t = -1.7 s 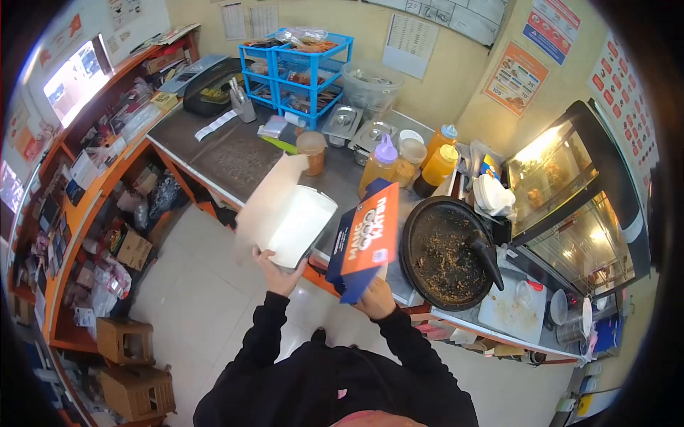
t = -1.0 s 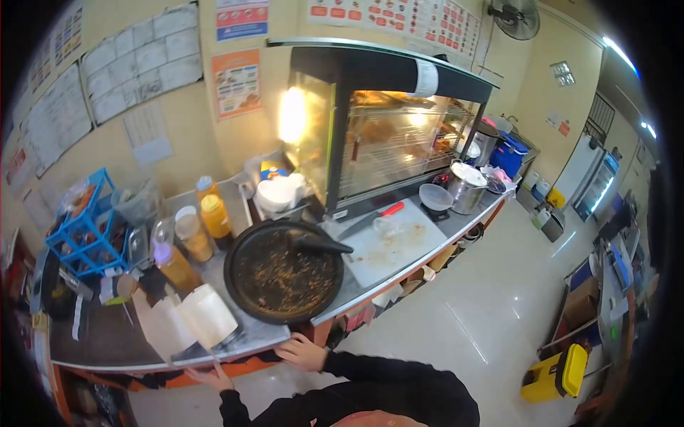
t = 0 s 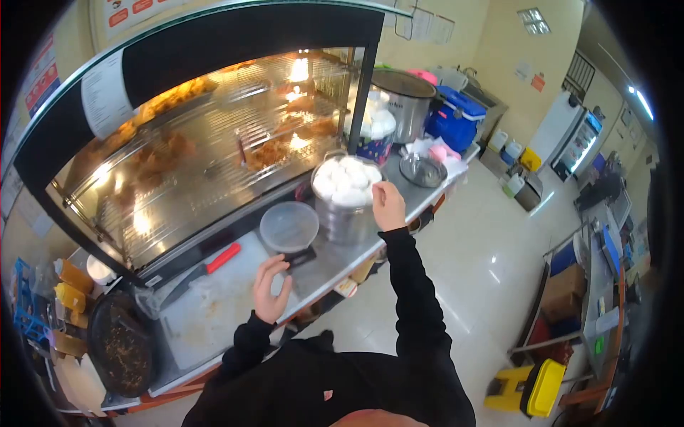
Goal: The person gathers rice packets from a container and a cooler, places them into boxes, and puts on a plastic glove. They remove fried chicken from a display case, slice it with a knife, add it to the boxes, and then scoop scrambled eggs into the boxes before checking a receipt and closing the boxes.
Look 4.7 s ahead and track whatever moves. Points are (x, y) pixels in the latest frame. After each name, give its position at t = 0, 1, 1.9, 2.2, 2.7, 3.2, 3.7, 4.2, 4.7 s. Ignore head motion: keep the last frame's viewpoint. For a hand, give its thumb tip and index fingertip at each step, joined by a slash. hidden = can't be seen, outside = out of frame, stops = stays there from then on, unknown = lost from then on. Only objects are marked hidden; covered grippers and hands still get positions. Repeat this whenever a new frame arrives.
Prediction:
white wrapped rice packet: hidden (364, 159) (334, 143) (325, 163) (336, 194) (342, 202) (371, 175) (366, 178) (419, 135)
left hand: (289, 280)/(285, 265) (377, 169)/(360, 145) (343, 144)/(330, 137) (313, 154)/(314, 152) (303, 181)/(333, 175) (311, 191)/(338, 186) (352, 156)/(367, 156) (347, 161)/(361, 159) (406, 122)/(408, 123)
right hand: (374, 190)/(377, 188) (361, 159)/(355, 153) (372, 163)/(367, 152) (371, 203)/(362, 194) (375, 198)/(359, 192) (382, 201)/(362, 190) (374, 202)/(367, 193) (422, 141)/(423, 137) (459, 107)/(461, 102)

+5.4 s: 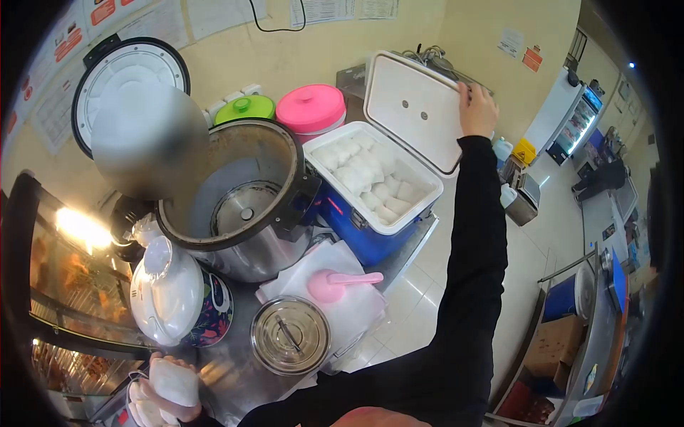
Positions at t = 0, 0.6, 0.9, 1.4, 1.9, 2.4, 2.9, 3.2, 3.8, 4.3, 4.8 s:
white wrapped rice packet: (173, 382) (137, 400) (143, 400) (129, 426) outside outside hidden hidden hidden outside outside
left hand: (142, 377)/(155, 355) (130, 395)/(117, 388) (133, 394)/(129, 390) outside/(118, 422) outside/(199, 408) outside outside outside/(138, 424) (155, 412)/(134, 397) outside outside
right hand: (460, 86)/(470, 88) (390, 185)/(389, 191) (387, 199)/(390, 205) (415, 178)/(416, 174) outside/(231, 422) outside/(257, 406) (343, 274)/(362, 249) (267, 362)/(272, 340) (268, 385)/(267, 367) (162, 413)/(151, 403) (443, 149)/(479, 159)

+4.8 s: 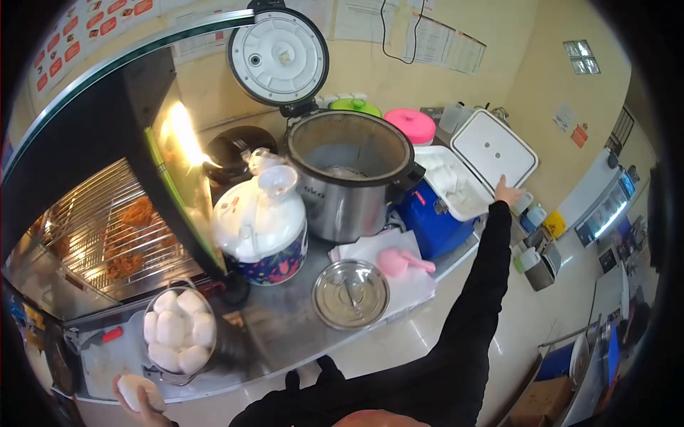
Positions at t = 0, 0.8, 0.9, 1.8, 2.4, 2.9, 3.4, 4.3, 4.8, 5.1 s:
white wrapped rice packet: (140, 393) (170, 391) (162, 406) hidden hidden hidden hidden hidden hidden (50, 371)
white wrapped rice packet: hidden hidden hidden (134, 304) hidden (52, 374) stops
blue cooler lid with white underside: (494, 152) (454, 164) (451, 179) hidden hidden hidden hidden hidden hidden hidden
left hand: (136, 388)/(118, 375) (170, 390)/(148, 376) (161, 406)/(142, 392) unknown
right hand: (502, 176)/(523, 189) (482, 197)/(489, 182) (469, 206)/(476, 190) (135, 321)/(132, 293) unknown

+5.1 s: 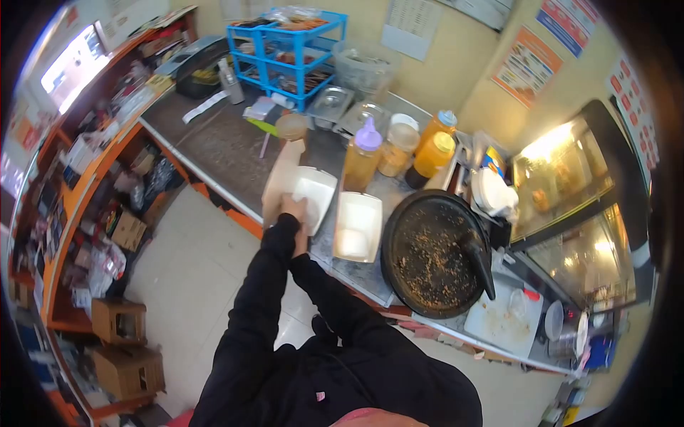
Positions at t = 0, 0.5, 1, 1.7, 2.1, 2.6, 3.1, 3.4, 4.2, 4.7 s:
white wrapped rice packet: (353, 242) (353, 242) (354, 233) (366, 239) stops
clear plastic glove: (519, 303) (519, 303) (519, 303) (535, 304) (552, 305) (552, 290) (557, 303) (553, 287) (554, 306) (565, 312)
left hand: (304, 197)/(292, 193) (292, 220)/(295, 211) (300, 219)/(300, 191) (532, 317)/(546, 304) (545, 308)/(546, 299) (545, 285)/(545, 284) (554, 312)/(560, 300) (553, 280)/(553, 275) (544, 311)/(546, 310) (556, 326)/(560, 324)
right hand: (280, 236)/(280, 226) (339, 272)/(344, 268) (356, 244)/(358, 224) (539, 313)/(544, 309) (560, 310)/(559, 313) (551, 307)/(562, 307) (557, 292)/(558, 295) (551, 306)/(555, 303) (562, 316)/(558, 310) (569, 322)/(564, 303)

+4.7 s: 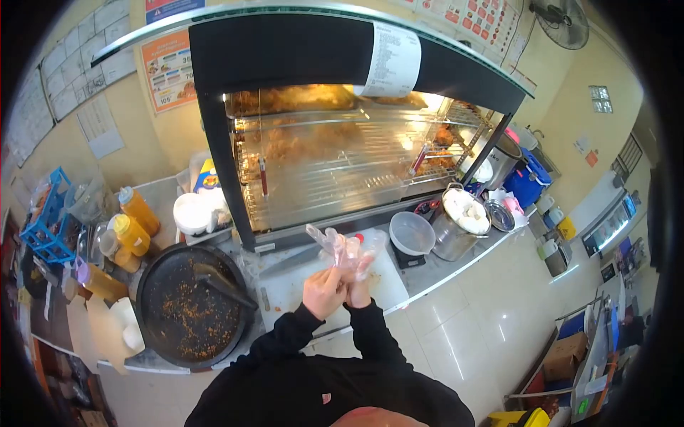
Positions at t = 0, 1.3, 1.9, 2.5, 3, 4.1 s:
clear plastic glove: (348, 252) (439, 211) (466, 199) (481, 115) (471, 108) (413, 249)
left hand: (345, 281)/(343, 277) (429, 241)/(431, 231) (460, 246)/(464, 240) (563, 162)/(576, 124) (543, 180)/(536, 149) (523, 365)/(523, 354)
right hand: (366, 258)/(345, 241) (464, 214)/(430, 195) (482, 189)/(457, 170) (466, 107)/(467, 93) (460, 98)/(457, 84) (394, 248)/(396, 244)

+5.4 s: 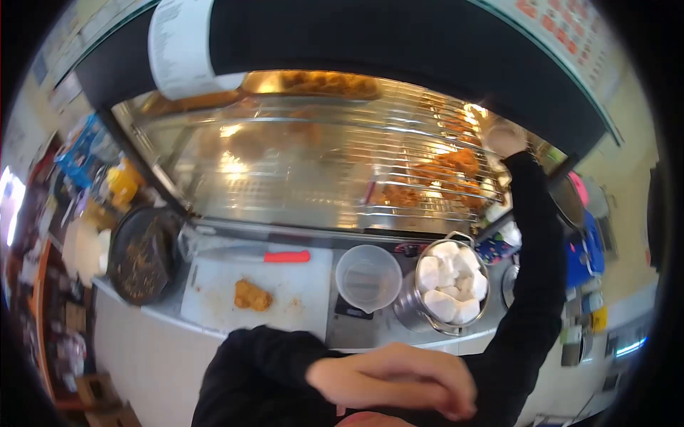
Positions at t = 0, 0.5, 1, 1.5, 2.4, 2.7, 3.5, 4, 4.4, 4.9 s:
clear plastic glove: (504, 140) (505, 131) (506, 123) (443, 271) (220, 327) (199, 336) (216, 390) (218, 406) (193, 394) (211, 320)
fried chicken piece: hidden hidden hidden (432, 183) (259, 315) (252, 314) stops
left hand: (442, 405)/(446, 413) (501, 404)/(529, 384) outside outside (224, 365)/(215, 344) (197, 356)/(199, 368) (215, 379)/(223, 376) (207, 384)/(230, 382) (165, 380)/(182, 373) (233, 334)/(228, 307)
right hand: (479, 125)/(482, 107) (483, 90)/(486, 78) (489, 95)/(493, 78) (420, 230)/(436, 215) (215, 311)/(222, 297) (182, 327)/(188, 314) (213, 399)/(209, 388) (223, 417)/(224, 415) (214, 419)/(213, 417) (253, 287)/(254, 281)

